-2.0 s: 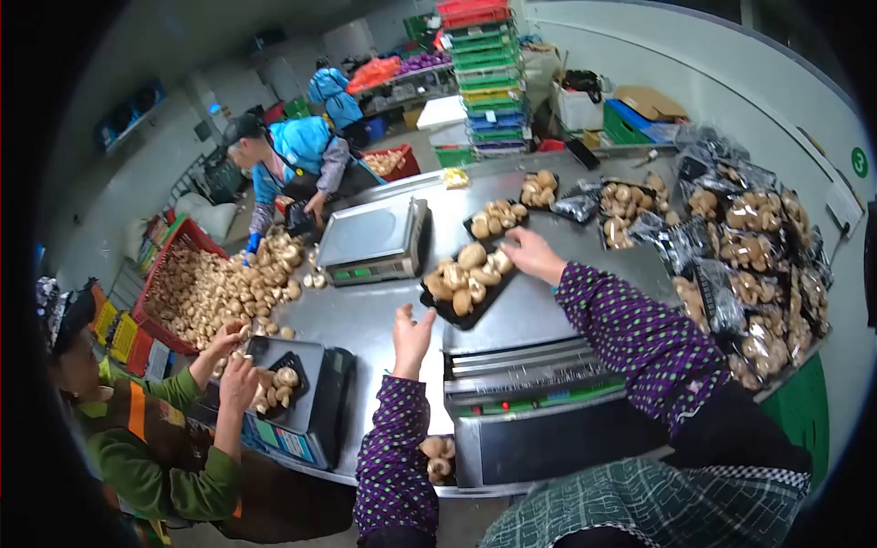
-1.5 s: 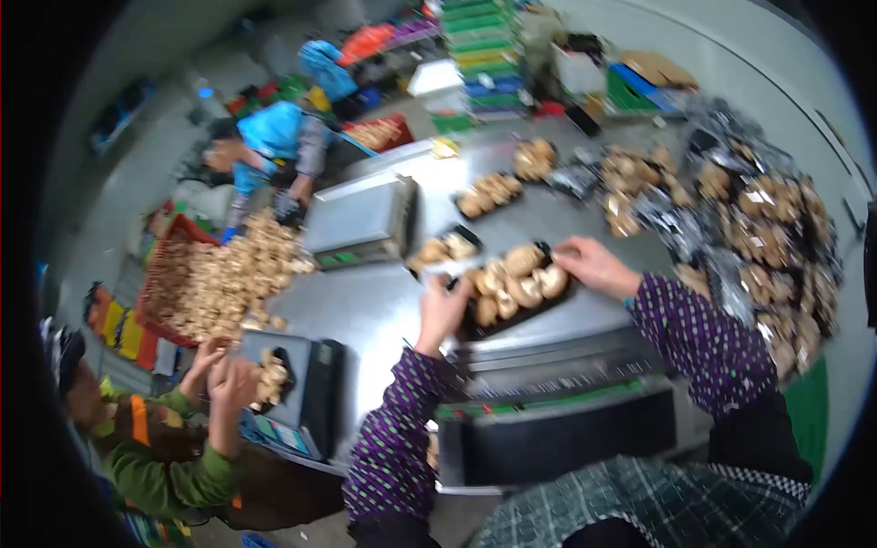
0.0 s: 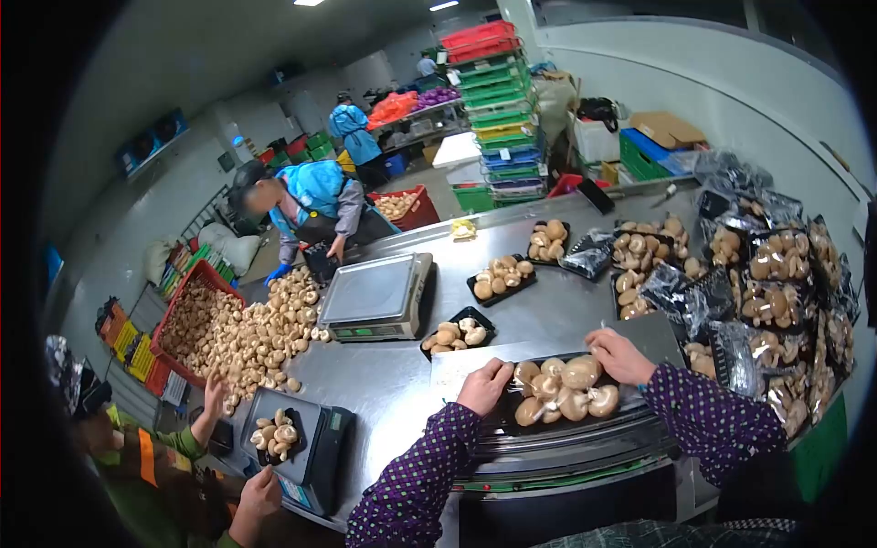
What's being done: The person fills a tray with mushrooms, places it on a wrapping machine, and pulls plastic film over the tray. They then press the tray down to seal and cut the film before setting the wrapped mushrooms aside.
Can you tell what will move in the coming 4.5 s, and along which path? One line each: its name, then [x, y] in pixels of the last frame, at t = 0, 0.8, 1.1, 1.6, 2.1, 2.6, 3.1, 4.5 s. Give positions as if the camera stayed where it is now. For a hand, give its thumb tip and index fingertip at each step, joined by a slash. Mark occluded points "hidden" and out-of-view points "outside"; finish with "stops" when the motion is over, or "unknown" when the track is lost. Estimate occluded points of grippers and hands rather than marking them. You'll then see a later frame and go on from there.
black tray of mushrooms: [563, 390] [560, 502] [562, 508] [548, 517] outside outside [714, 415] hidden
black tray of mushrooms: [277, 436] [277, 436] [277, 436] [277, 436] [277, 436] [277, 436] [277, 436] [384, 450]
left hand: [508, 368]/[510, 372] [482, 515]/[475, 517] [461, 512]/[467, 524] [456, 520]/[466, 531] outside outside [618, 514]/[615, 502] [356, 434]/[353, 431]
right hand: [594, 347]/[595, 347] [641, 492]/[637, 492] [640, 480]/[637, 490] [630, 500]/[629, 505] [599, 545]/[597, 536] outside [760, 415]/[745, 409] [388, 441]/[406, 433]

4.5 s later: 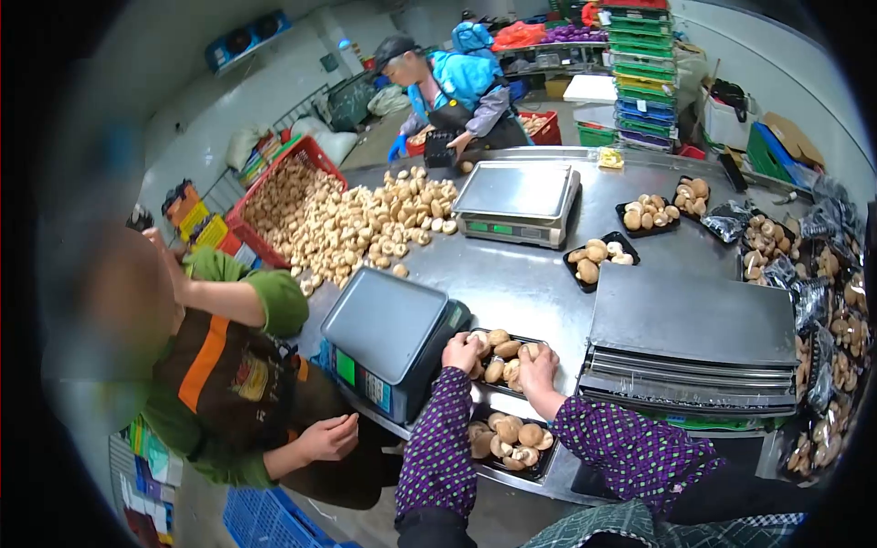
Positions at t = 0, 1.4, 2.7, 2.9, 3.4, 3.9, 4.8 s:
black tray of mushrooms: [503, 360] [716, 328] [679, 481] [689, 457] [664, 519] outside hidden
left hand: [475, 337]/[468, 334] [653, 377]/[632, 388] [648, 467]/[640, 460] [616, 452]/[606, 456] [571, 491]/[565, 506] [720, 520]/[729, 502] [467, 421]/[457, 414]
right hand: [521, 350]/[538, 345] [763, 387]/[768, 396] [733, 457]/[733, 453] [743, 454]/[739, 454] [742, 496]/[738, 502] [669, 545]/[655, 531] [668, 422]/[657, 415]

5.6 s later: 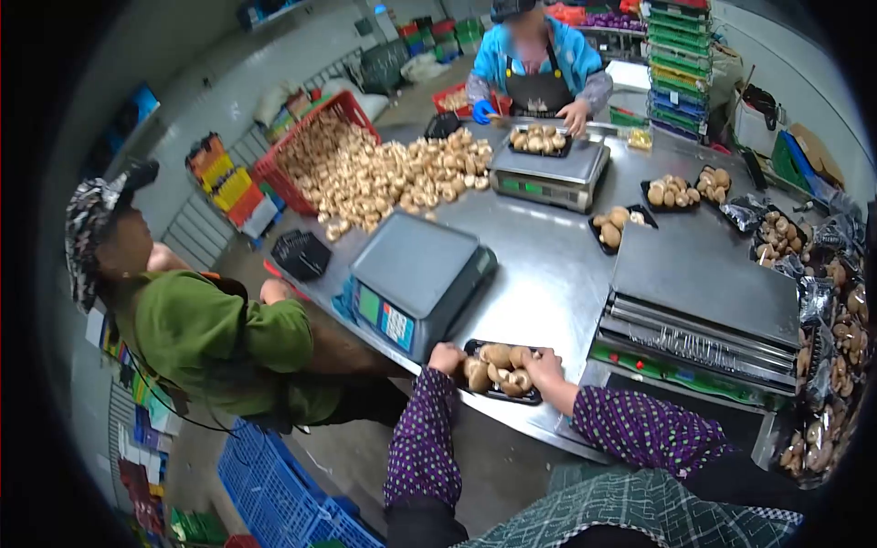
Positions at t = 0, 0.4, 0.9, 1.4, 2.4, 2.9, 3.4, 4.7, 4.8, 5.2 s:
black tray of mushrooms: [499, 371] [549, 310] [715, 295] [724, 293] [700, 314] [671, 421] [658, 424] [843, 346] hidden hidden
left hand: [464, 356]/[462, 355] [494, 292]/[490, 301] [685, 268]/[680, 274] [659, 330]/[635, 333] [693, 268]/[685, 289] [628, 383]/[625, 385] [617, 384]/[612, 401] [724, 381]/[723, 387] [708, 315]/[703, 324] [590, 230]/[584, 232]
right hand: [523, 357]/[541, 353] [595, 291]/[598, 284] [755, 280]/[756, 277] [761, 363]/[769, 374] [766, 276]/[764, 283] [746, 419]/[742, 418] [758, 427]/[749, 436] unknown

